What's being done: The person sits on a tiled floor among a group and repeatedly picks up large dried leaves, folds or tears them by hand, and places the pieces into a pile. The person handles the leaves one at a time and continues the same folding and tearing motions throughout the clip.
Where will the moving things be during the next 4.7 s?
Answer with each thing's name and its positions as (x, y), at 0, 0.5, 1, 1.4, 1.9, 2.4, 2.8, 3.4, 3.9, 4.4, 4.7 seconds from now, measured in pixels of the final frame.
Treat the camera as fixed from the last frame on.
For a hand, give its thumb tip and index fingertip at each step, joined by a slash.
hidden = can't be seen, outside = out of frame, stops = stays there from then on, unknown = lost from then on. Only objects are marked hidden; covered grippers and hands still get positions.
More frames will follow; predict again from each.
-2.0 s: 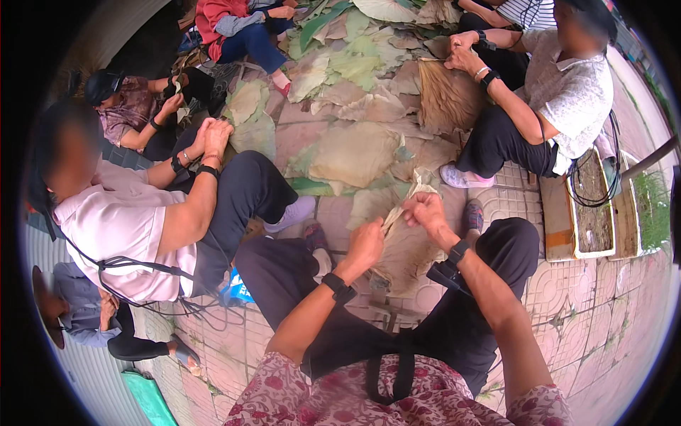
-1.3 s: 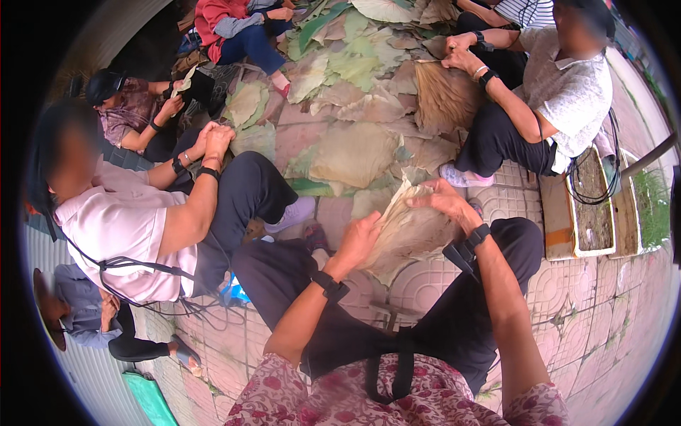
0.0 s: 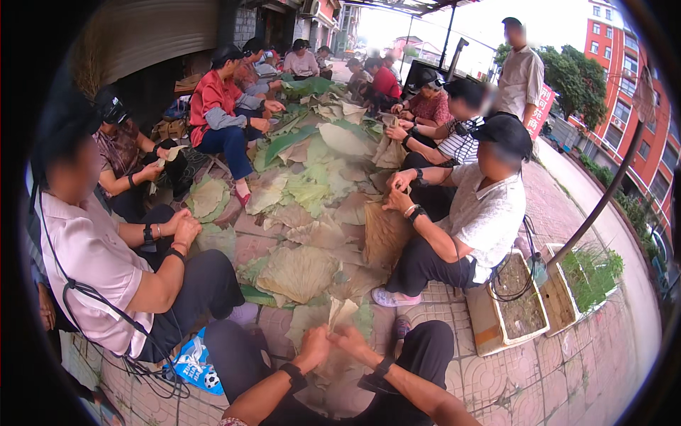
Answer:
dried brown lotus leaf: (338, 346) (336, 348) (338, 349) (337, 346) (335, 353) (334, 361) stops
left hand: (331, 336)/(326, 332) (329, 337)/(326, 337) (330, 339)/(330, 346) (334, 338)/(331, 342) (328, 339)/(325, 337) (329, 348)/(326, 350) (328, 349)/(324, 351) (330, 347)/(327, 350) (330, 349)/(325, 350) (329, 348)/(325, 349) (328, 346)/(323, 342)
right hand: (328, 331)/(332, 336) (329, 337)/(329, 338) (333, 345)/(334, 336) (335, 342)/(339, 332) (334, 341)/(336, 333) (339, 344)/(337, 336) (337, 345)/(336, 337) stops

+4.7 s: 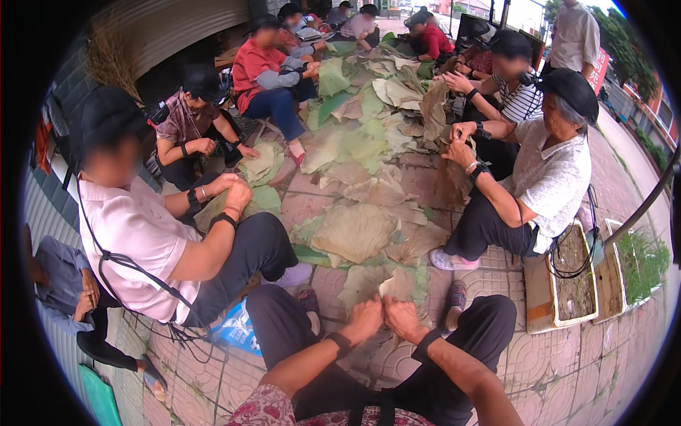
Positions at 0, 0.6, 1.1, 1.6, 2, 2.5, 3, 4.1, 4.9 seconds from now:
dried brown lotus leaf: (387, 325) (386, 330) (386, 327) (384, 326) (390, 332) (384, 314) (369, 332) (388, 359) (391, 305)
left hand: (379, 310)/(375, 306) (382, 317)/(377, 319) (379, 314)/(374, 316) (377, 310)/(375, 311) (379, 317)/(378, 317) (362, 295)/(358, 298) (384, 306)/(371, 309) (387, 340)/(385, 343) (354, 341)/(362, 331)
right hand: (385, 308)/(389, 305) (387, 312)/(388, 302) (387, 312)/(386, 303) (389, 310)/(389, 304) (398, 303)/(400, 301) (404, 296)/(404, 293) (386, 311)/(380, 309) (394, 342)/(403, 344) (411, 293)/(410, 294)

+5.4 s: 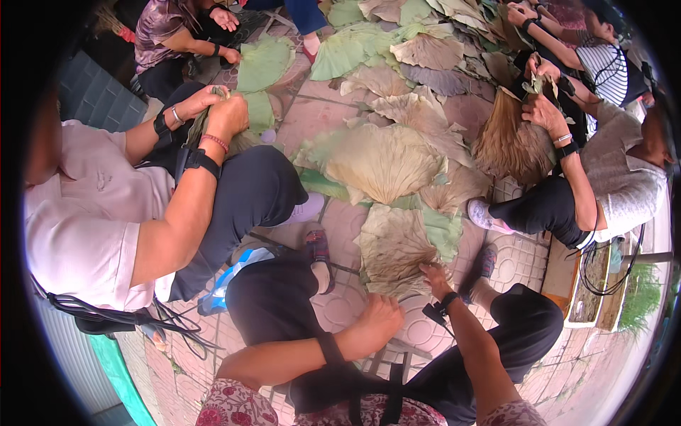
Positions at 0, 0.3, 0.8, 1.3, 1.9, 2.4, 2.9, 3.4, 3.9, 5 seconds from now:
dried brown lotus leaf: (402, 256) (390, 255) (397, 259) (417, 268) (422, 286) (415, 287) (420, 292) (449, 260) (441, 286) (419, 302)
pale green-beige lotus leaf: (383, 227) (383, 227) (351, 240) (372, 279) (373, 306) (361, 309) (361, 311) (417, 286) (428, 249) (387, 269)
left hand: (379, 325)/(388, 313) (381, 322)/(389, 311) (400, 275)/(405, 264) (406, 232)/(384, 233) (432, 250)/(407, 247) (412, 240)/(385, 241) (389, 238)/(365, 243) (433, 290)/(433, 254) (437, 258)/(436, 244) (421, 269)/(425, 262)
right hand: (421, 267)/(422, 264) (409, 263)/(406, 260) (410, 259)/(411, 254) (455, 270)/(464, 249) (464, 271)/(469, 258) (462, 272)/(466, 275) (482, 257)/(472, 262) (475, 244)/(473, 249) (470, 248)/(446, 233) (440, 274)/(441, 268)

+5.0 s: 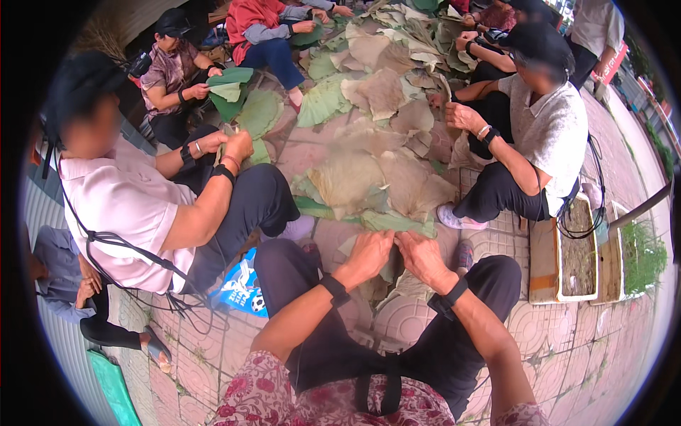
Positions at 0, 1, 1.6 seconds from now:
left hand: (386, 243)/(389, 238) (388, 253)/(392, 249) (388, 258)/(386, 254)

